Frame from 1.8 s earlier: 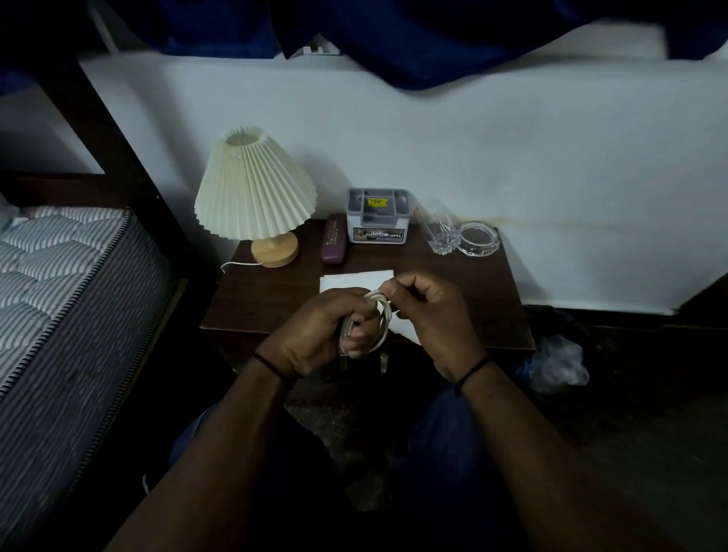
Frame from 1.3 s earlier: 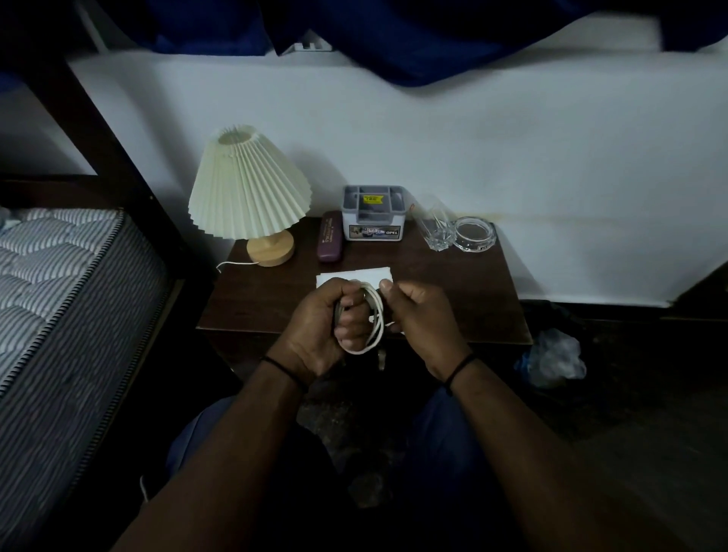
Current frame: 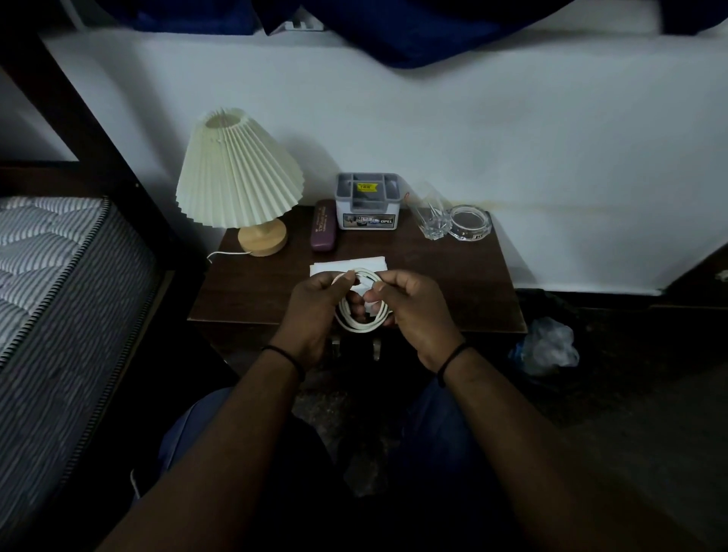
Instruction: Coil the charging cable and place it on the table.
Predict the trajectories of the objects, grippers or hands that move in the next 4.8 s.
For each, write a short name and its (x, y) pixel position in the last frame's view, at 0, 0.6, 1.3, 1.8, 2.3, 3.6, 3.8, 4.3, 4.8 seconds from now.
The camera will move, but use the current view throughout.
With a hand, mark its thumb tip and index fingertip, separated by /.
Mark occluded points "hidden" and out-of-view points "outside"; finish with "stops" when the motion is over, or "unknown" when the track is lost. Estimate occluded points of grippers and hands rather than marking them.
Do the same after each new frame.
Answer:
left hand: (353, 277)/(362, 285) (355, 274)/(351, 290) (350, 274)/(353, 293) (355, 275)/(360, 290) (357, 270)/(368, 285) (340, 284)/(363, 285) (354, 277)/(374, 279) (352, 301)/(346, 285) (348, 271)/(360, 280)
right hand: (375, 286)/(366, 283) (385, 283)/(374, 280) (371, 290)/(369, 267) (376, 281)/(375, 273) (384, 277)/(389, 268) (388, 276)/(391, 270) (391, 277)/(394, 272) (376, 289)/(383, 283) (377, 280)/(383, 279)

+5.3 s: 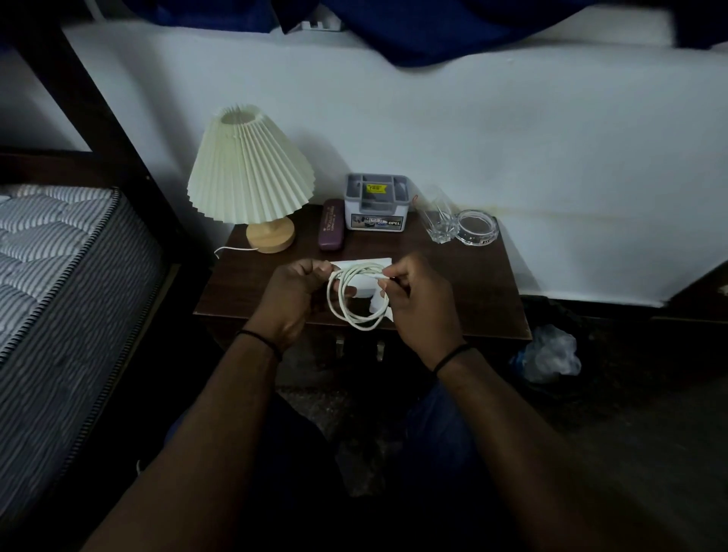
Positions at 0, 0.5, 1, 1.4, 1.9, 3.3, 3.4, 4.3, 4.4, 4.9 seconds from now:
white charging cable: (358, 296) (365, 295) (368, 302) (371, 304) (378, 292) (384, 258) (383, 259) (386, 258) (385, 256) (406, 248)
clear drinking glass: (438, 217) (438, 217) (438, 217) (438, 217) (438, 217) (431, 232) (437, 238) (483, 236) stops
left hand: (328, 268)/(338, 276) (352, 266)/(363, 275) (362, 290)/(359, 294) (367, 292)/(362, 298) (372, 280)/(369, 285) (370, 254)/(372, 254) (371, 255)/(372, 255) (374, 254)/(376, 254) stops
right hand: (383, 280)/(387, 277) (388, 282)/(391, 279) (379, 288)/(393, 280) (387, 291)/(389, 282) (396, 281)/(397, 276) (419, 238)/(447, 238) (426, 250)/(451, 244) (470, 267)/(478, 284) (440, 263)/(444, 286) (419, 246)/(416, 250)

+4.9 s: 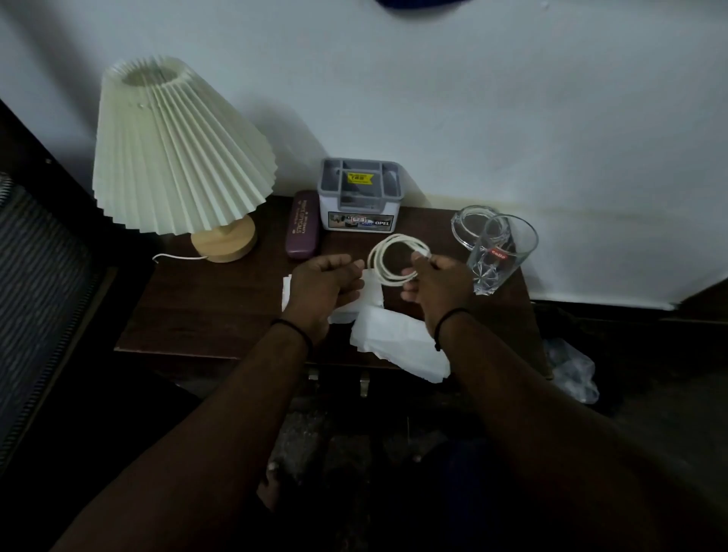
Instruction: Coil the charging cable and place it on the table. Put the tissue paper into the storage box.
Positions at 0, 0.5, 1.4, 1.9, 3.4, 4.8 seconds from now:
white charging cable: (398, 259) (423, 228) (414, 220) stops
white tissue paper: (399, 343) (399, 343) (399, 343) (395, 341) (374, 295) (395, 175)
left hand: (360, 265)/(355, 261) (336, 258)/(339, 256) (326, 257)/(330, 255) (314, 287)/(319, 292) (356, 308)/(346, 312) (312, 252)/(316, 255)
right hand: (414, 257)/(410, 260) (435, 229)/(429, 234) (422, 236)/(437, 231) (384, 323)/(394, 307) (374, 273)/(370, 251) (397, 152)/(405, 136)

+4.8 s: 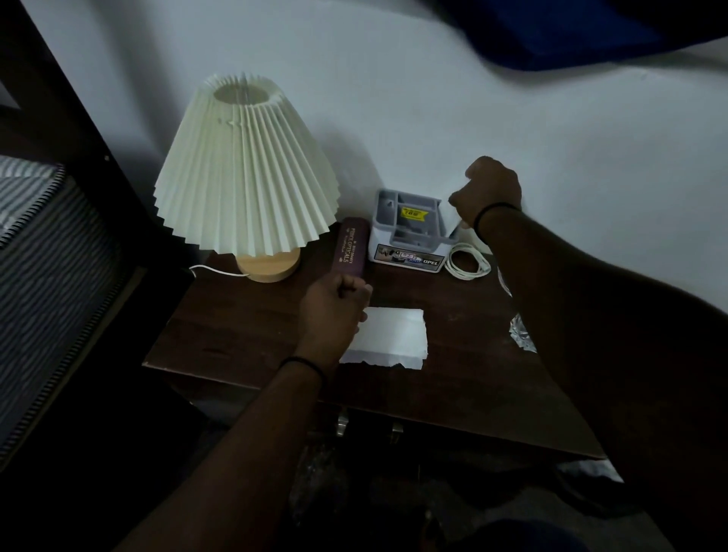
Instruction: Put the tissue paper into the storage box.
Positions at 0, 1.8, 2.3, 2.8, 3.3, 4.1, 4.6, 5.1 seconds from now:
white tissue paper: (386, 337) (438, 209) (409, 204) (390, 200) (389, 193) (391, 207) (400, 184) (398, 184)
left hand: (363, 287)/(367, 290) (345, 297)/(324, 309) (339, 293)/(330, 313) (337, 291)/(331, 315) (337, 291)/(330, 316) (336, 290)/(330, 314) (340, 296)/(330, 314) (339, 296)/(331, 308)
right hand: (460, 194)/(468, 179) (452, 190)/(463, 160) unknown

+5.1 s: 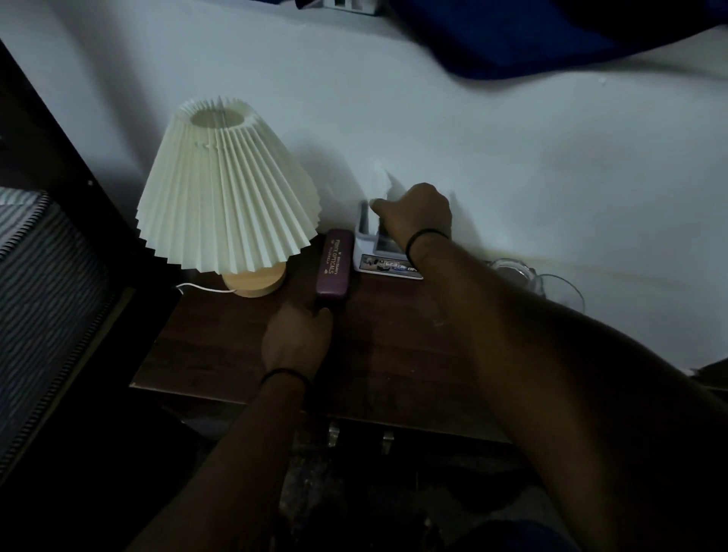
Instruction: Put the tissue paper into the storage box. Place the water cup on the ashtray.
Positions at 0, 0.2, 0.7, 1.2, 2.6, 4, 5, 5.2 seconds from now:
clear drinking glass: (557, 295) (557, 295) (557, 295) (548, 318) (426, 315) (412, 316) (518, 292) (515, 310)
round glass ashtray: (512, 275) (512, 275) (512, 275) (512, 275) (509, 288) (489, 330) (499, 336) (499, 336)
left hand: (325, 307)/(318, 319) (332, 311)/(321, 323) (350, 342)/(337, 362) (369, 345)/(355, 344) (447, 348)/(418, 298) (435, 348)/(403, 305) (421, 346)/(399, 306) (413, 346)/(396, 310)
right hand: (372, 204)/(397, 214) (400, 208)/(418, 224) (557, 259)/(573, 250) (524, 307)/(582, 294) (484, 297)/(509, 282) (532, 314)/(526, 319) (507, 276)/(537, 257) (505, 293)/(531, 285)

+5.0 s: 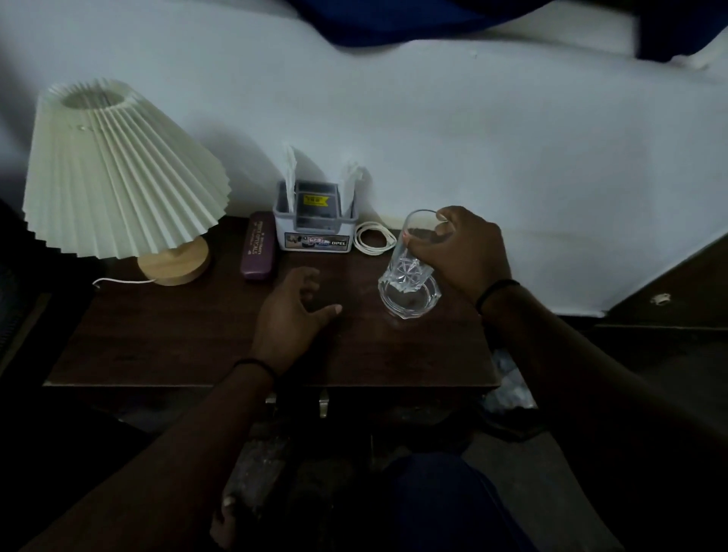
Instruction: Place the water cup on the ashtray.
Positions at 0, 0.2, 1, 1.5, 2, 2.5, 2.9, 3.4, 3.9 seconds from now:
clear drinking glass: (419, 250) (421, 267) (418, 267) (421, 266) (438, 237) (436, 223) stops
round glass ashtray: (409, 291) (409, 291) (409, 291) (413, 290) (430, 260) (429, 248) stops
left hand: (341, 310)/(319, 276) (336, 312)/(318, 280) (328, 312)/(316, 282) (325, 310)/(313, 281) (323, 308)/(315, 282) stops
right hand: (404, 235)/(435, 217) (409, 253)/(435, 244) (402, 275)/(463, 242) (390, 309)/(462, 271) (410, 274)/(469, 250) (413, 261)/(464, 239) stops

